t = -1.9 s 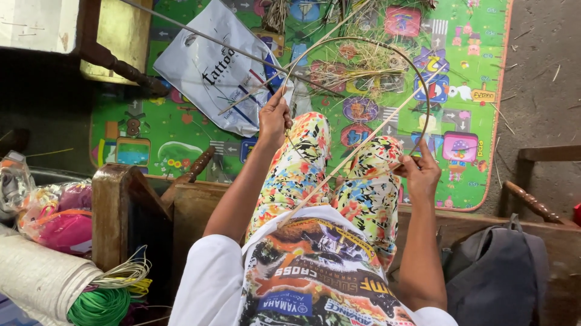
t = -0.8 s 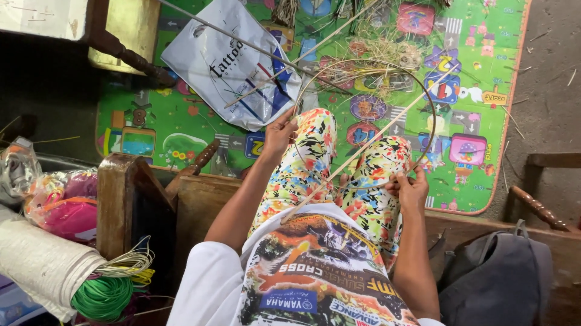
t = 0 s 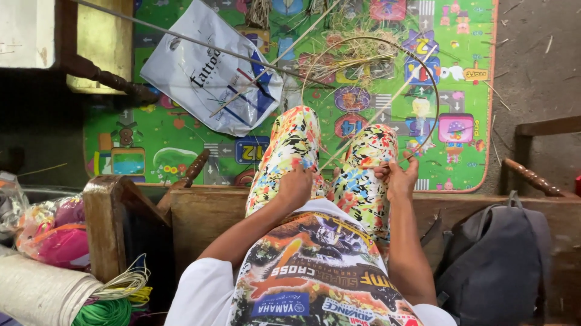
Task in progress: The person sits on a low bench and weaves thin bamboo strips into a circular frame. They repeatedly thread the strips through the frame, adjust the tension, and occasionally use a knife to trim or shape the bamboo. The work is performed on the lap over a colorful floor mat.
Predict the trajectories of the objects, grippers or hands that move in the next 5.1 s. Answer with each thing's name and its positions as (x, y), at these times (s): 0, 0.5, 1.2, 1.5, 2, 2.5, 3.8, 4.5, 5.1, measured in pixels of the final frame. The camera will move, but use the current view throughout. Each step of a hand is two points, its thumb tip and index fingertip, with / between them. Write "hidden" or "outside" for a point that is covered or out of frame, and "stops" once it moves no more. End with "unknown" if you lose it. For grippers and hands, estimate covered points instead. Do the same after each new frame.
round bamboo hoop: (369, 102) (370, 102) (512, 251) (499, 253) stops
long pale bamboo strip: (373, 120) (361, 107) (358, 100) (358, 99) (432, 100) (425, 136) (439, 144) (438, 138) (439, 132)
left hand: (307, 183)/(306, 176) (298, 163)/(298, 162) (290, 158)/(292, 162) (291, 155)/(292, 163) (313, 181)/(314, 181) (295, 203)/(294, 207) (296, 205)/(295, 204) (306, 211)/(305, 210) (301, 209)/(301, 206)
right hand: (395, 160)/(409, 152) (396, 160)/(408, 153) (459, 275)/(456, 264) (459, 266)/(442, 261) (356, 150)/(353, 145) (373, 158)/(372, 158) (389, 161)/(389, 157) (389, 161)/(389, 156) (384, 160)/(385, 154)

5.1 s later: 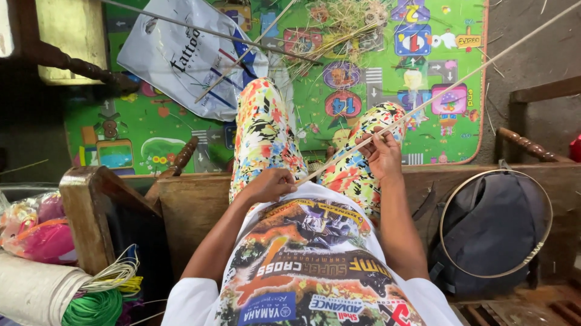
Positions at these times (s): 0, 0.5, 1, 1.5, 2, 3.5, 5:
long pale bamboo strip: (432, 100) (425, 102) (432, 107) (423, 94) (432, 105) (409, 115) (357, 89)
thin flexible binding strip: hidden hidden hidden hidden hidden (330, 83) (379, 139)
left hand: (293, 189)/(293, 186) (288, 188)/(288, 184) (303, 188)/(303, 183) (301, 191)/(301, 184) (309, 172)/(311, 164) (314, 112)/(305, 99) (295, 139)/(293, 139)
right hand: (376, 134)/(377, 128) (373, 132)/(374, 127) (381, 135)/(381, 129) (374, 131)/(374, 125) (380, 136)/(379, 131) (376, 145)/(373, 138) (371, 140)/(373, 140)

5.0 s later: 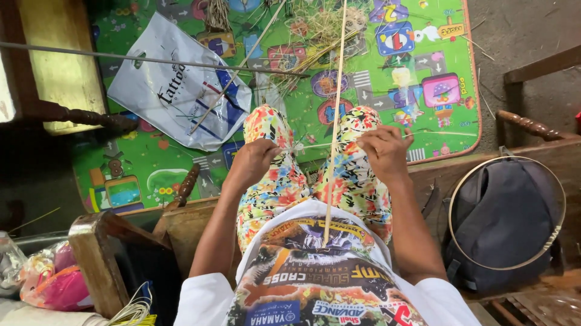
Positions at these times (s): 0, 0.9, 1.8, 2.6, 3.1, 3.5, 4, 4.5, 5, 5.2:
thin flexible binding strip: (363, 140) (399, 133) (320, 173) (381, 147) (383, 140) (356, 150) (317, 162) (351, 151) (310, 160) (307, 174)
left hand: (279, 151)/(278, 152) (318, 182)/(312, 185) (310, 175)/(312, 181) (284, 202)/(282, 211) (328, 187)/(322, 190) (322, 157)/(316, 143) (313, 161)/(307, 167) (294, 189)/(283, 200) (282, 176)/(284, 184) (304, 177)/(303, 186)
right hand: (356, 142)/(358, 141) (356, 139)/(357, 141) (321, 173)/(317, 168) (471, 98)/(465, 102) (433, 86)/(424, 74) (396, 127)/(389, 122) (322, 158)/(323, 155) (403, 100)/(407, 102) (379, 132)/(385, 123) (309, 176)/(303, 172)

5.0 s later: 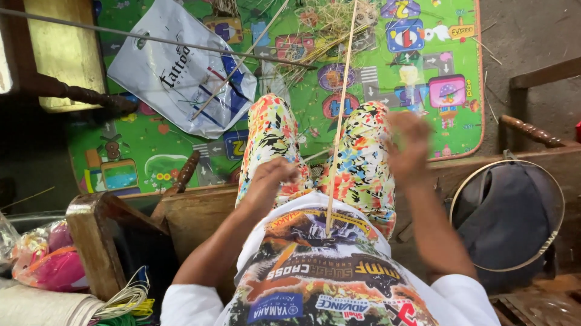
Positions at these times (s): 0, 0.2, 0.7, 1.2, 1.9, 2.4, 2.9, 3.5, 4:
long pale bamboo strip: (345, 89) (345, 89) (345, 89) (345, 89) (345, 89) (345, 85) (327, 56) (428, 72) (408, 111)
thin flexible binding strip: (320, 155) (316, 169) (356, 143) (349, 138) (338, 132) (392, 239) (420, 215) (398, 248) (398, 248)
left hand: (293, 168)/(294, 177) (314, 171)/(312, 180) (284, 181)/(281, 189) (315, 182)/(308, 188) (297, 152)/(295, 155) (332, 164)/(337, 165) (289, 144)/(295, 134) (300, 184)/(307, 176) (210, 147)/(208, 150)
right hand: (391, 130)/(398, 121) (320, 171)/(315, 166) (424, 101)/(418, 104) (373, 136)/(367, 142) (373, 161)/(371, 162) (382, 306)/(397, 304) (422, 123)/(412, 139) (360, 123)/(358, 120) (412, 108)/(411, 110)

